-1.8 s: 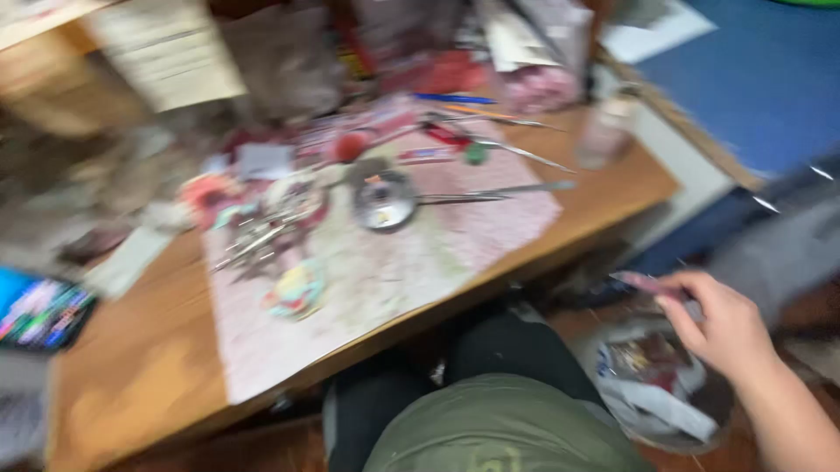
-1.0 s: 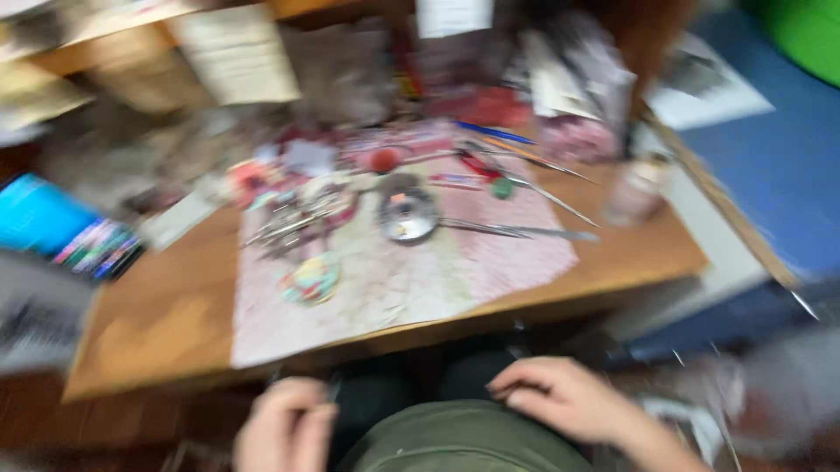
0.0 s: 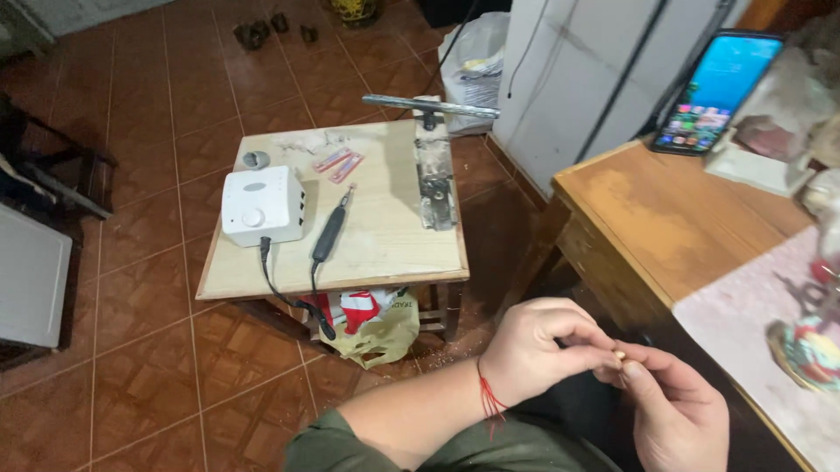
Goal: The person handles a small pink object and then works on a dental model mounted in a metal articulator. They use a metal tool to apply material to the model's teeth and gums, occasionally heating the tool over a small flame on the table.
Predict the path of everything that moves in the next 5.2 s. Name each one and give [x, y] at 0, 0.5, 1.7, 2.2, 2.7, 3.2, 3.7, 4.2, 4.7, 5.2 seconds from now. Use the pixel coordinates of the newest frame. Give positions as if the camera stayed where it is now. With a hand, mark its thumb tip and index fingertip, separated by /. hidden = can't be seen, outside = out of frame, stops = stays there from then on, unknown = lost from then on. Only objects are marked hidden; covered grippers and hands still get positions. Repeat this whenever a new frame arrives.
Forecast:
small artificial tooth: [619, 355] [417, 245] hidden hidden [385, 271] [402, 275] [403, 279] stops
black rotary handpiece with pink bur: [329, 231] [329, 231] [478, 277] [481, 287] [445, 296] [449, 313] stops
left hand: [617, 355]/[608, 349] [414, 251]/[414, 249] [302, 233]/[305, 234] [309, 222]/[307, 223] [389, 273]/[388, 270] [405, 276]/[404, 272] [407, 281]/[405, 276] stops
right hand: [625, 367]/[619, 348] [430, 285]/[417, 248] [451, 235]/[445, 257] [472, 246]/[451, 261] [413, 284]/[413, 279] [405, 292]/[429, 302] [407, 295]/[430, 310] [411, 294]/[432, 310] stops

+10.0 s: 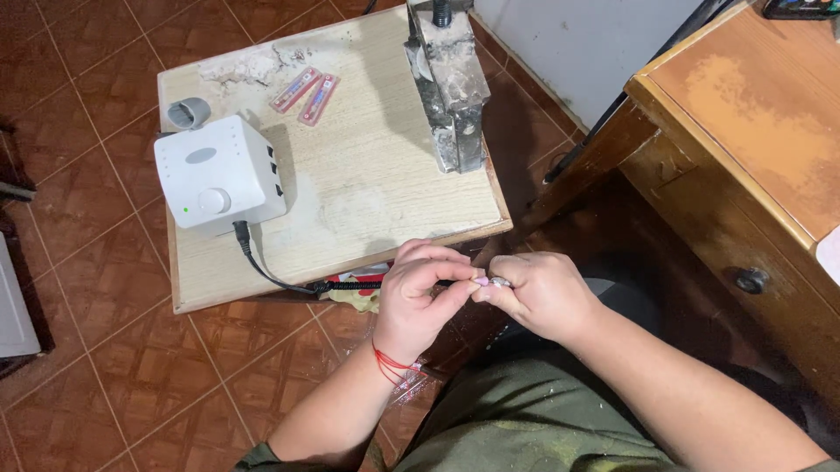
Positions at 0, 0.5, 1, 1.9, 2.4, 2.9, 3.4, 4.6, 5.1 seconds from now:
black rotary handpiece with pink bur: [507, 283] [504, 280] [506, 282] [509, 279] [510, 280] [509, 281] [508, 283] [521, 282] [544, 253]
left hand: [477, 280]/[472, 273] [478, 275]/[476, 271] [478, 277]/[474, 271] [479, 278]/[475, 274] [480, 279]/[475, 273] [479, 279]/[475, 274] [481, 278]/[477, 273] [476, 293]/[483, 284] [346, 209]/[346, 213]
right hand: [476, 286]/[498, 289] [476, 282]/[496, 295] [478, 282]/[499, 289] [476, 285]/[503, 285] [477, 284]/[502, 286] [475, 284]/[501, 291] [476, 283]/[502, 293] [482, 291]/[483, 295] [505, 255]/[516, 266]

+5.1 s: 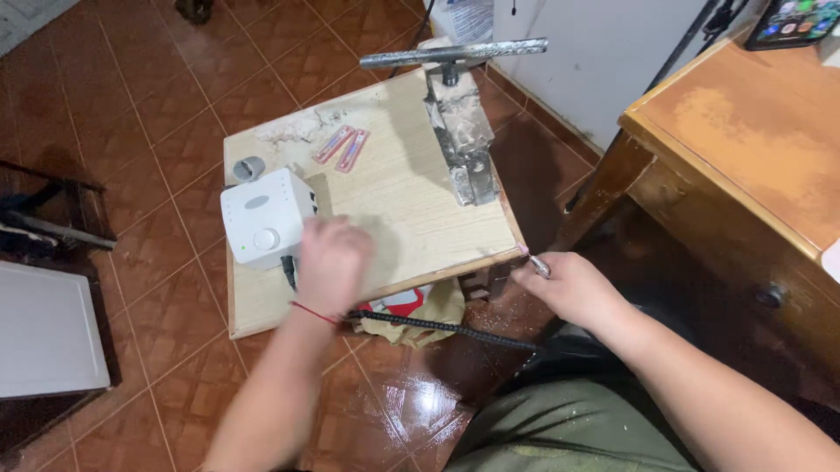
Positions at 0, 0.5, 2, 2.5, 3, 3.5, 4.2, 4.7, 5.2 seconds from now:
black rotary handpiece with pink bur: [545, 271] [566, 272] [381, 222] [521, 249] hidden hidden hidden hidden hidden
left hand: [375, 243]/[375, 246] [333, 251]/[335, 253] [387, 251]/[382, 248] [731, 379]/[735, 374] outside outside outside outside outside
right hand: [519, 279]/[531, 289] [515, 281]/[526, 286] [574, 245]/[573, 237] [643, 350]/[643, 312] outside outside outside outside outside

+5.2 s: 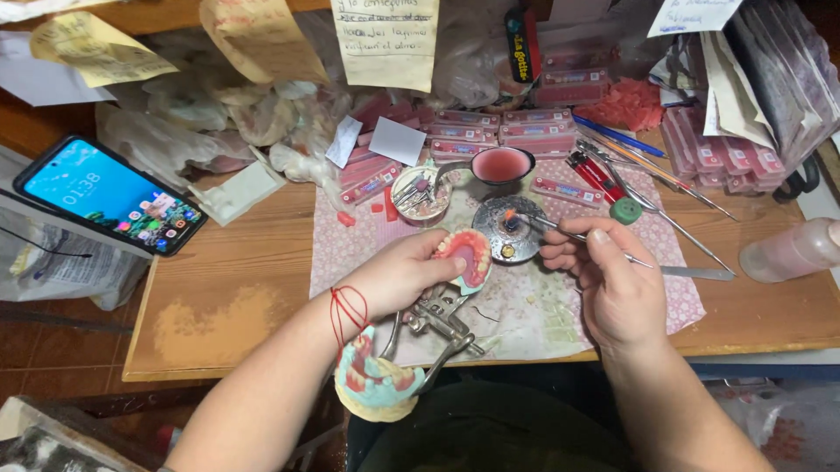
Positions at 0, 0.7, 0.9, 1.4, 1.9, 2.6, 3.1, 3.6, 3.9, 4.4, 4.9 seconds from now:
metal articulator with dental models: [427, 319] [415, 316] stops
metal wax spatula: [587, 241] [582, 239] [583, 241] [579, 243] [578, 242] [578, 243] [578, 244] [580, 243] [579, 244] [579, 244] [548, 292]
right hand: [595, 235]/[569, 225] [595, 239]/[573, 231] [597, 240]/[575, 232] [594, 240]/[572, 232] [593, 242]/[571, 232] [593, 242]/[571, 234] [594, 242]/[572, 234] [594, 242]/[572, 235] [593, 243]/[572, 234] [593, 243]/[572, 234] [567, 300]/[540, 286]

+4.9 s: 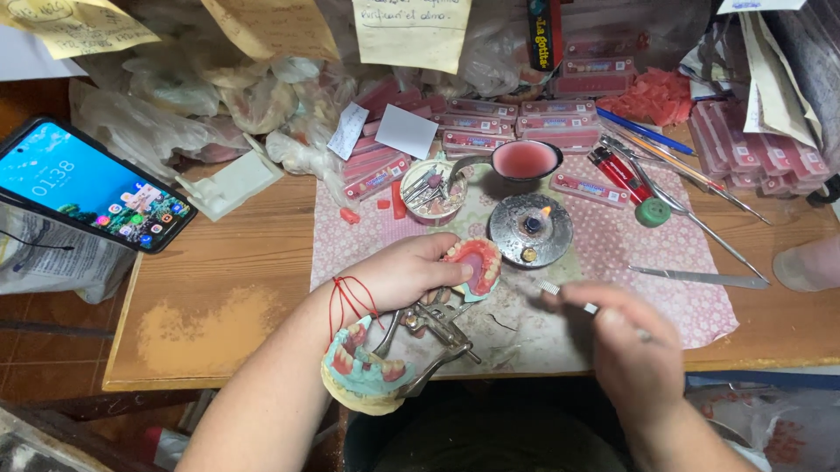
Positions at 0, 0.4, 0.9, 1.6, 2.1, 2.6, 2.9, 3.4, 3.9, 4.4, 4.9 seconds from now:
metal wax spatula: [588, 307] [562, 320] [561, 316] [560, 319] [559, 321] [562, 322] [556, 324] [567, 328] [560, 329] [567, 329] [578, 298]
right hand: [603, 313]/[569, 296] [575, 330]/[539, 314] [574, 320]/[540, 311] [571, 322]/[538, 314] [573, 324]/[539, 314] [570, 333]/[542, 320] [562, 337]/[534, 322] [572, 339]/[542, 326] [564, 340]/[534, 324] [572, 338]/[542, 326] [602, 318]/[578, 294]

